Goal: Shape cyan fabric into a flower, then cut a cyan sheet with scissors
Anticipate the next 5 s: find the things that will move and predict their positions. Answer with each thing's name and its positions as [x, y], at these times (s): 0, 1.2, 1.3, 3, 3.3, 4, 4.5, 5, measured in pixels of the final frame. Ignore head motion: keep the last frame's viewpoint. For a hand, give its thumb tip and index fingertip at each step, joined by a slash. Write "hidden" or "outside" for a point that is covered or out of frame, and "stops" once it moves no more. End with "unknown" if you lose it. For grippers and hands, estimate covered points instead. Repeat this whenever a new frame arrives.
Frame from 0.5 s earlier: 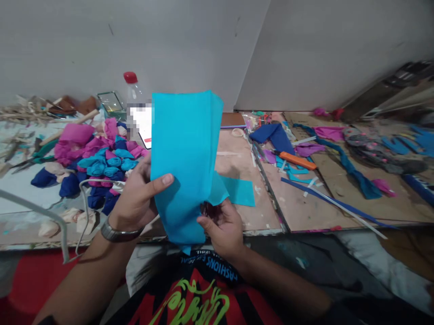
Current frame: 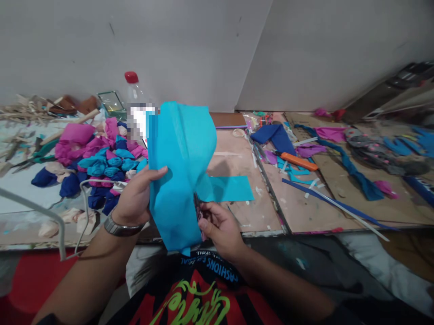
long cyan sheet: [182, 172] [181, 174] [181, 174] [181, 174] [177, 165] [180, 165] [187, 157] [202, 160]
small scissors: [199, 209] [198, 201] [198, 201] [198, 195] [198, 188] [204, 179] [209, 166] [212, 157]
left hand: [170, 164]/[170, 163] [174, 165]/[174, 157] [174, 165]/[174, 158] [172, 159]/[171, 153] [170, 159]/[166, 152] [158, 141]/[153, 128] [176, 146]/[163, 100] [180, 147]/[177, 133]
right hand: [196, 221]/[193, 209] [197, 207]/[193, 208] [197, 206]/[193, 208] [204, 201]/[196, 196] [200, 196]/[194, 189] [204, 190]/[197, 177] [211, 172]/[206, 170] [213, 161]/[209, 163]

